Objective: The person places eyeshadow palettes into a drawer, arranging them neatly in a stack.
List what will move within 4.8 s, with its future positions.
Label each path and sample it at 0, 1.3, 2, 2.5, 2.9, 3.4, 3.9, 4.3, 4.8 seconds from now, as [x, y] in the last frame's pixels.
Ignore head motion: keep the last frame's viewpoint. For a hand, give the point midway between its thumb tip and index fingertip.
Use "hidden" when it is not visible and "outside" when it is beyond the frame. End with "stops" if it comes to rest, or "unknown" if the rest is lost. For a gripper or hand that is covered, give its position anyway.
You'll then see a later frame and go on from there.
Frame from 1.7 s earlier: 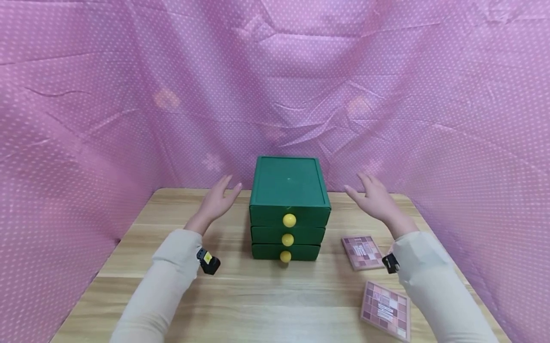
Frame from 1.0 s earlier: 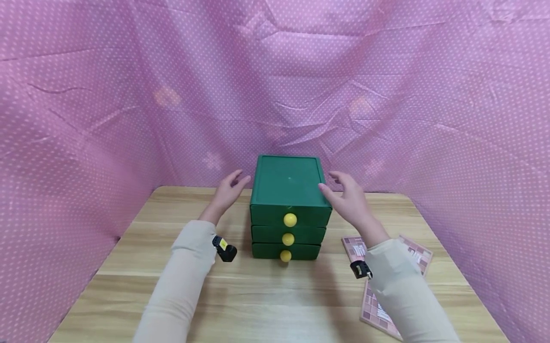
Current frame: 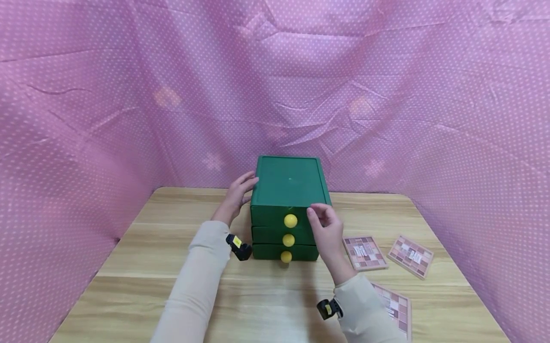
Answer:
green drawer with yellow knob: [290, 216] [292, 217] [292, 219] [292, 222] [292, 225] [293, 231] [292, 237] [293, 242] [296, 248]
right hand: [306, 208] [286, 222] [287, 225] [288, 231] [288, 238] [288, 251] [288, 262] [287, 272] [292, 287]

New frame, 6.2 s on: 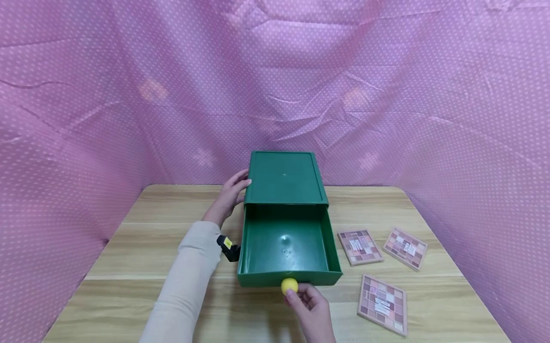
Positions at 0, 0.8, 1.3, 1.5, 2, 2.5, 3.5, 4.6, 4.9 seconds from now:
pink eyeshadow palette: [382, 305] [382, 305] [382, 305] [382, 305] [378, 303] [381, 303] [379, 301] [377, 273] [377, 255]
right hand: [285, 286] [315, 298] [358, 287] [369, 292] [379, 297] [387, 300] [389, 312] [390, 281] [391, 263]

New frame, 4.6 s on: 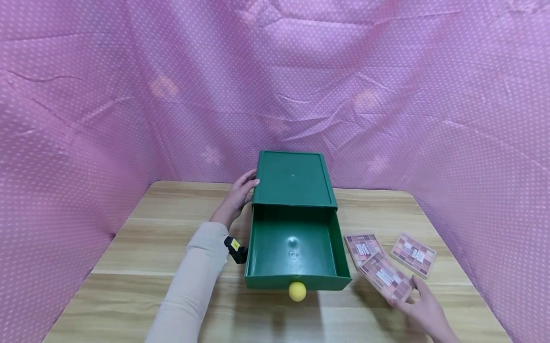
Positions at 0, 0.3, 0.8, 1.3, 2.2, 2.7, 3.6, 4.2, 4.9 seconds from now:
pink eyeshadow palette: [385, 278] [385, 260] [383, 233] [372, 217] [305, 223] [284, 235] [277, 251] stops
right hand: [397, 287] [399, 269] [398, 241] [388, 224] [320, 223] [296, 232] [287, 247] [285, 251] [294, 226]

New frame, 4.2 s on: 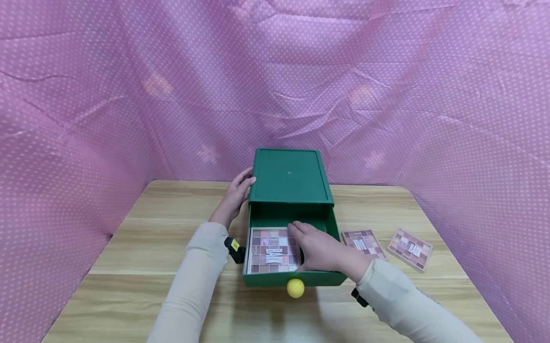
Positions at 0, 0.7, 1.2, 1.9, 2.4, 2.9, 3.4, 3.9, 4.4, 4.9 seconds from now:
right hand: [284, 250] [293, 226] [337, 199] [363, 202] [369, 219] [368, 237] [363, 248] [361, 252] [364, 256] [366, 253]

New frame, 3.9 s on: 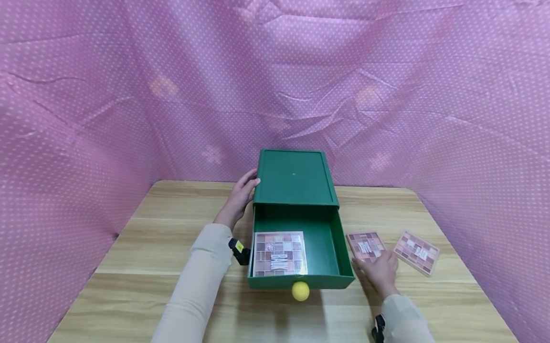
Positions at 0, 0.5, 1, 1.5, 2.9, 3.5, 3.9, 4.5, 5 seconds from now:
pink eyeshadow palette: [368, 249] [370, 250] [372, 246] [378, 225] [362, 197] [329, 211] [312, 227] [284, 241] [280, 251]
right hand: [366, 255] [369, 258] [371, 256] [382, 235] [369, 205] [340, 215] [325, 228] [296, 240] [289, 248]

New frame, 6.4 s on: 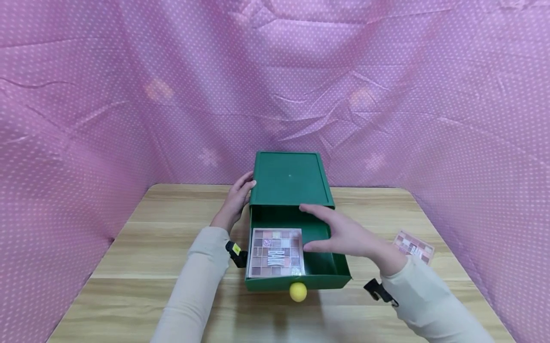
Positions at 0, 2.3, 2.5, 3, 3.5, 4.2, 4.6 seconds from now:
pink eyeshadow palette: [413, 250] [413, 250] [413, 250] [395, 229] [412, 248] [426, 253] [419, 248]
right hand: [298, 226] [400, 244] [395, 246] [394, 243] [405, 256] [415, 258] [415, 259]

